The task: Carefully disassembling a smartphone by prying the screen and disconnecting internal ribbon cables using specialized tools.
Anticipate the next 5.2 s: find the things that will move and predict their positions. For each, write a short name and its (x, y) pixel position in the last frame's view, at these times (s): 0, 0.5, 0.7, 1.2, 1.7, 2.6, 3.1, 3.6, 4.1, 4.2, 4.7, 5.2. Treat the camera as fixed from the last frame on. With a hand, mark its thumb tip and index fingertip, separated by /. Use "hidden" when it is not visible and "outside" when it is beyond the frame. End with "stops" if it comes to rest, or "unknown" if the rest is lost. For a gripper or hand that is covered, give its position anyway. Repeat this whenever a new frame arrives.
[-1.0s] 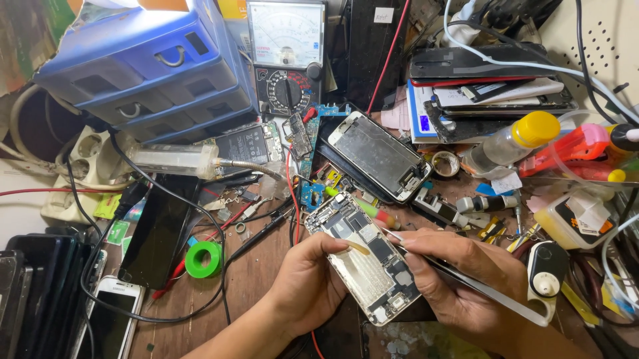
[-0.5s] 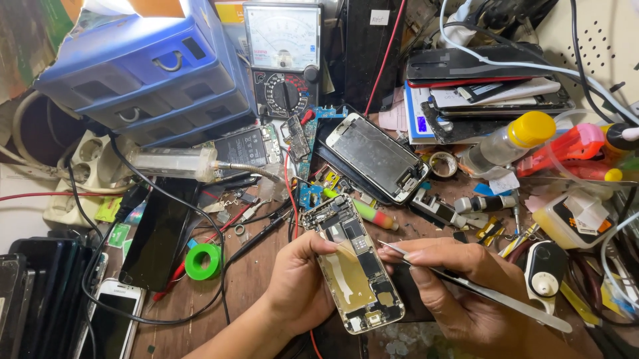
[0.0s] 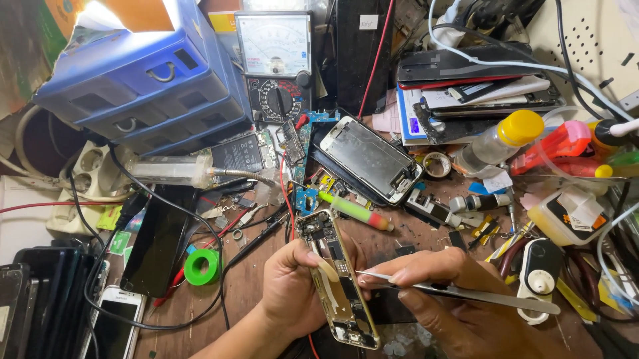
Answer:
opened smartphone body with exposed logic board: (339, 279) (358, 260) (360, 258) (363, 258) (363, 256) (366, 258) (362, 254) (361, 254) (364, 255) (364, 255) (363, 259) (363, 264)
metal tweezers: (459, 292) (462, 249) (454, 253) (443, 260) (442, 257) (456, 235) (452, 258) (444, 256) (444, 245) (447, 242) (454, 227) (493, 235)
left hand: (315, 255)/(340, 271) (341, 247)/(373, 218) (345, 244)/(371, 217) (351, 248)/(370, 237) (355, 249)/(369, 237) (352, 251)/(370, 246) (350, 246)/(368, 238) (351, 246)/(370, 244) (354, 250)/(373, 245) (354, 249)/(373, 246) (352, 255)/(382, 218) (347, 254)/(382, 220)
right hand: (405, 295)/(400, 282) (411, 246)/(404, 232) (404, 245)/(401, 230) (396, 247)/(392, 229) (395, 245)/(391, 229) (406, 238)/(400, 238) (400, 249)/(393, 236) (398, 245)/(390, 231) (395, 238)/(389, 231) (398, 239)/(390, 233) (405, 234)/(400, 232) (445, 221)/(437, 211)

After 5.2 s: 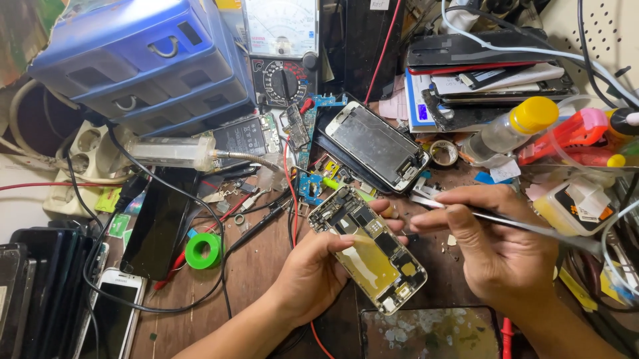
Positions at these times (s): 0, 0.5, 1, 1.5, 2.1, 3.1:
opened smartphone body with exposed logic board: (367, 250) (372, 259) (371, 266) (373, 270) (364, 269) (336, 252)
metal tweezers: (502, 221) (447, 236) (437, 247) (431, 249) (433, 241) (438, 213)
left hand: (351, 240)/(387, 207) (365, 242)/(390, 207) (377, 250)/(403, 221) (368, 244)/(398, 217) (366, 239)/(398, 226) (339, 205)/(352, 196)
right hand: (453, 207)/(445, 197) (405, 244)/(397, 232) (403, 248)/(404, 261) (406, 243)/(401, 253) (400, 241)/(406, 259) (407, 223)/(425, 218)

